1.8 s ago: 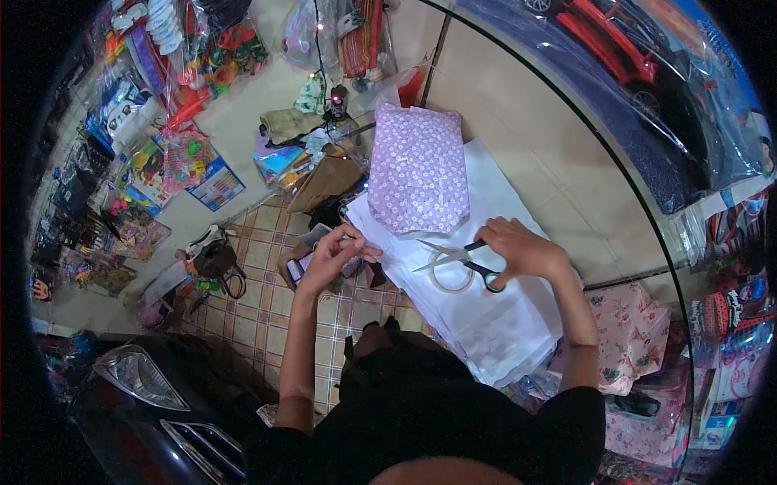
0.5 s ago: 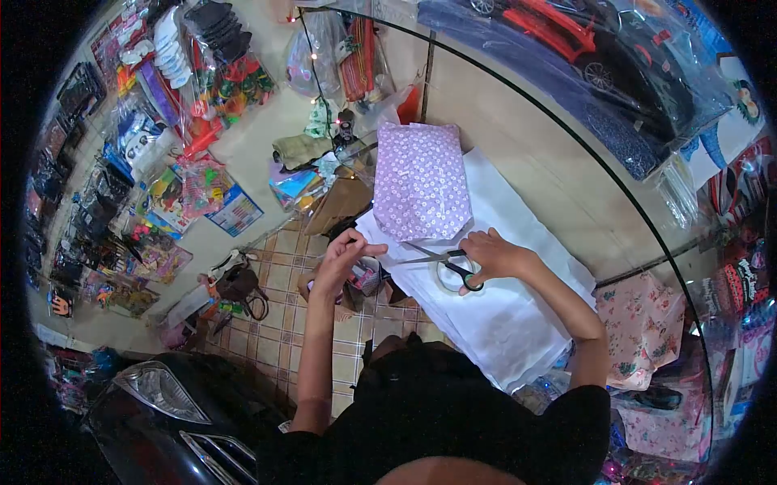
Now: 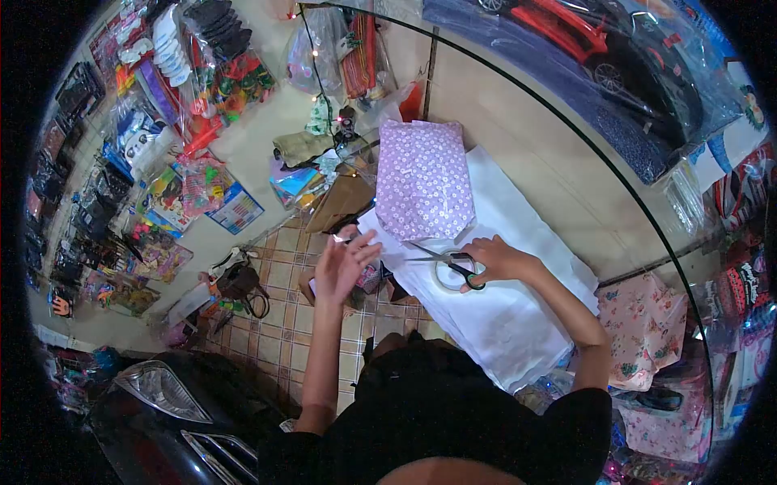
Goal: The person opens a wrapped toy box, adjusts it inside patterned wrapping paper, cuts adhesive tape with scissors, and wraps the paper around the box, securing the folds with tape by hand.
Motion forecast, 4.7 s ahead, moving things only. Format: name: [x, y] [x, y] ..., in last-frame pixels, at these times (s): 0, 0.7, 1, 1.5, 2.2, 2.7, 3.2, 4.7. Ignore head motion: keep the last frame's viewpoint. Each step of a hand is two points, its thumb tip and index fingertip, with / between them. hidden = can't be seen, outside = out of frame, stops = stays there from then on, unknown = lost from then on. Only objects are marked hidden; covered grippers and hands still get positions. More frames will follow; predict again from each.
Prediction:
black-handled scissors: [447, 259] [459, 260] [408, 200] [379, 139] [404, 119] [378, 103] [339, 129] [310, 178]
roll of clear tape: [452, 273] [433, 273] [378, 223] [344, 151] [349, 143] hidden hidden [352, 150]
left hand: [328, 240]/[353, 228] [321, 266]/[353, 241] [284, 234]/[306, 205] [300, 156]/[314, 142] [341, 132]/[362, 124] [309, 131]/[355, 119] [282, 153]/[327, 127] [250, 173]/[296, 140]
right hand: [468, 293]/[465, 258] [477, 296]/[458, 262] [424, 240]/[417, 202] [388, 160]/[391, 131] [410, 139]/[410, 121] [379, 125]/[388, 113] [344, 146]/[347, 129] [310, 199]/[305, 199]

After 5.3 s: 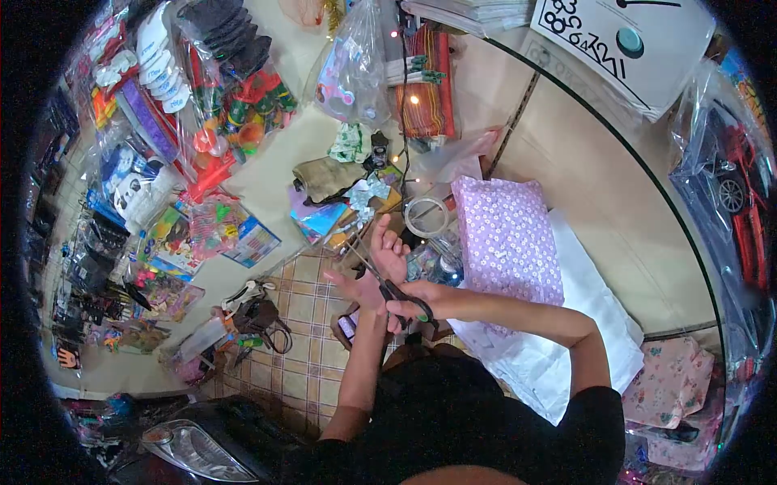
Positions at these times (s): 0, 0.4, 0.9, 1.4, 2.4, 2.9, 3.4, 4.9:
toy box in purple floral wrapping paper: [507, 249] [507, 249] [507, 249] [507, 249] [507, 249] [524, 272] [509, 255] [512, 250]
black-handled scissors: [384, 283] [390, 281] [418, 266] [437, 213] [439, 224] stops
left hand: [359, 250]/[387, 217] [322, 278]/[385, 239] [322, 267]/[374, 237] [321, 264]/[376, 228] [401, 309]/[458, 299] [490, 377]/[496, 358] [494, 347]/[487, 323] [501, 334]/[496, 316]
right hand: [386, 309]/[385, 318] [387, 299]/[392, 317] [427, 307]/[416, 291] [448, 226]/[445, 217] [485, 300]/[481, 294] [560, 343]/[579, 296] [541, 325]/[541, 302] [542, 317]/[549, 313]

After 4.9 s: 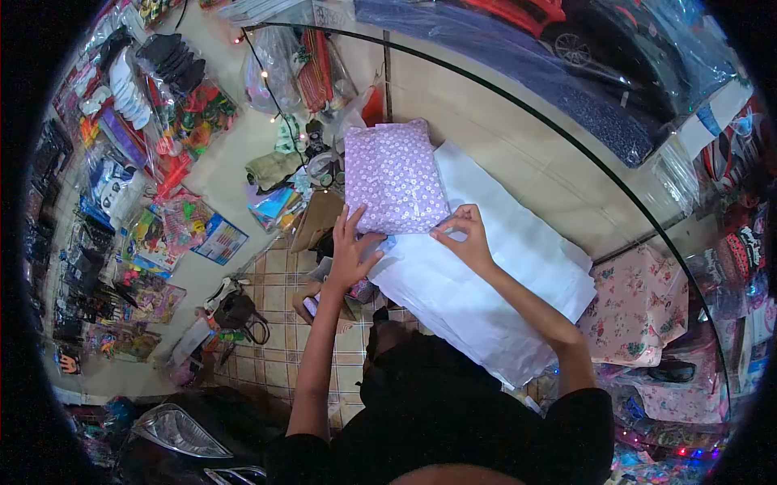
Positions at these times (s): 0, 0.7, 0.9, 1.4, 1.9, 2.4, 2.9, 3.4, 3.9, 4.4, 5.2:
strip of clear tape: hidden hidden hidden hidden hidden hidden [365, 266] [370, 272] [377, 267] [373, 260] [370, 242]
left hand: [384, 253]/[381, 238] [385, 253]/[383, 238] [384, 253]/[382, 239] [382, 252]/[381, 238] [385, 253]/[378, 240] [378, 268]/[370, 252] [359, 268]/[357, 262] [354, 271]/[359, 265] [360, 275]/[366, 273] [358, 273]/[362, 261] [358, 251]/[356, 245]
right hand: [435, 236]/[441, 232] [435, 223]/[445, 222] [436, 223]/[446, 222] [442, 217]/[455, 203] [452, 212]/[446, 196] [394, 272]/[384, 260] [387, 287]/[378, 274] [384, 279]/[389, 271] [392, 267]/[396, 258] [389, 265]/[394, 258] [385, 238]/[389, 237]

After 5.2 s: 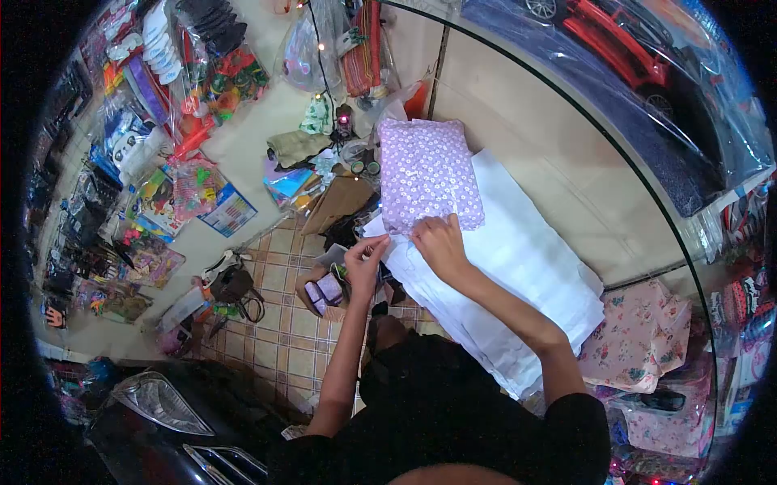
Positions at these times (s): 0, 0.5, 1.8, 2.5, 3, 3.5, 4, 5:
toy box in purple floral wrapping paper: [429, 175] [429, 173] [428, 172] [427, 171] [428, 172] [428, 174] [441, 174] [429, 212]
strip of clear tape: [399, 238] [398, 236] [387, 226] hidden hidden hidden hidden hidden
left hand: [386, 245]/[384, 238] [386, 242]/[383, 235] [381, 236]/[378, 228] [371, 246]/[362, 231] [396, 243]/[376, 225] [381, 191]/[380, 191] [400, 231]/[373, 193] [380, 253]/[371, 193]
right hand: [417, 236]/[420, 236] [409, 237]/[417, 237] [397, 229]/[394, 194] [397, 227]/[392, 195] [396, 227]/[393, 196] [463, 180]/[480, 162] [473, 204]/[505, 166] [470, 242]/[482, 168]

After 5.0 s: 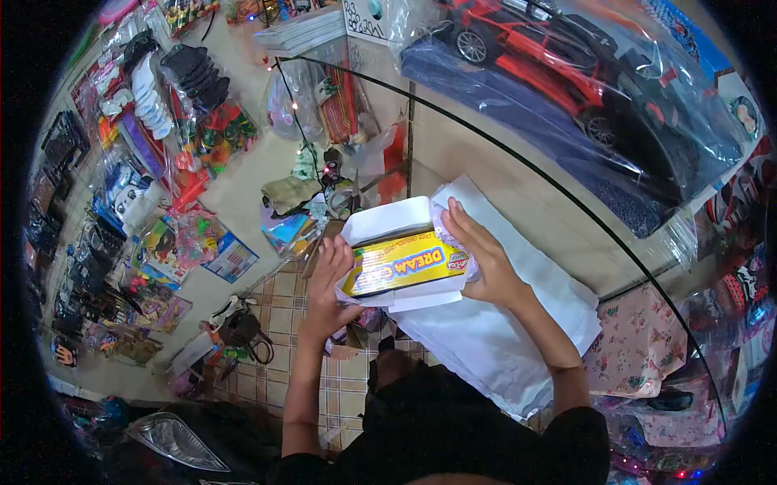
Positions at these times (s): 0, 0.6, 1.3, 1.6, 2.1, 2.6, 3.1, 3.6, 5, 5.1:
toy box in purple floral wrapping paper: [406, 258] [423, 247] [420, 247] [421, 246] [420, 249] [417, 250] [414, 251] [407, 250] [393, 229] [396, 229]
left hand: [367, 298]/[350, 246] [380, 299]/[381, 248] [379, 297]/[363, 268] [374, 290]/[368, 275] [370, 292]/[370, 278] [372, 296]/[367, 273] [367, 292]/[365, 269] [354, 240]/[358, 230] [336, 207]/[341, 203] [342, 199]/[347, 195]
right hand: [446, 281]/[447, 213] [391, 331]/[366, 291] [388, 292]/[382, 280] [385, 297]/[380, 289] [386, 302]/[381, 295] [376, 308]/[354, 288] [362, 235]/[356, 226] [366, 226]/[370, 219] [435, 265]/[440, 215] [439, 273]/[440, 227]

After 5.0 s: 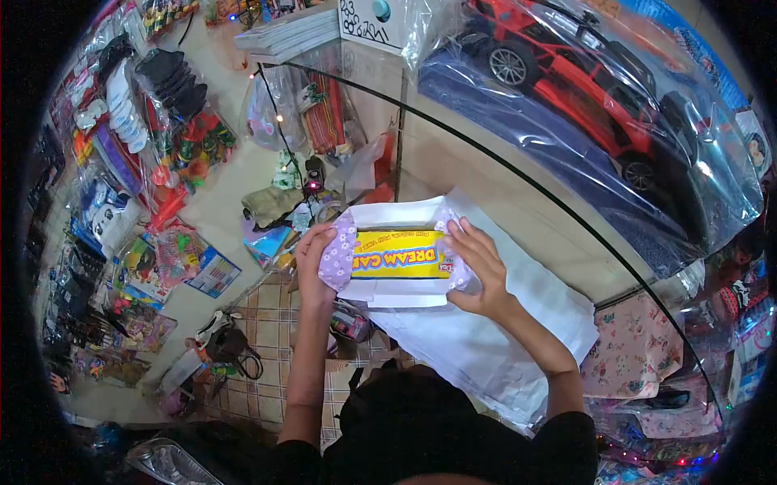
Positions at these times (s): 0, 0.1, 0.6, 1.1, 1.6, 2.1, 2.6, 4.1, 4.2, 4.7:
toy box in purple floral wrapping paper: [395, 256] [398, 256] [411, 244] [374, 247] [396, 226] [388, 226] [394, 226] [387, 248] [386, 237] [379, 215]
left hand: [330, 232]/[335, 227] [337, 224]/[342, 218] [392, 166]/[394, 159] [419, 309]/[346, 295] [379, 277]/[337, 228] [377, 280]/[330, 261] [372, 288]/[361, 254] [363, 294]/[355, 252] [363, 295]/[356, 254] [354, 273]/[345, 241]
right hand: [440, 291]/[446, 241] [443, 299]/[447, 254] [422, 320]/[435, 293] [375, 326]/[354, 293] [406, 280]/[384, 249] [390, 291]/[379, 280] [370, 259]/[362, 231] [363, 225]/[338, 217] [367, 244]/[336, 232] [367, 275]/[358, 242]

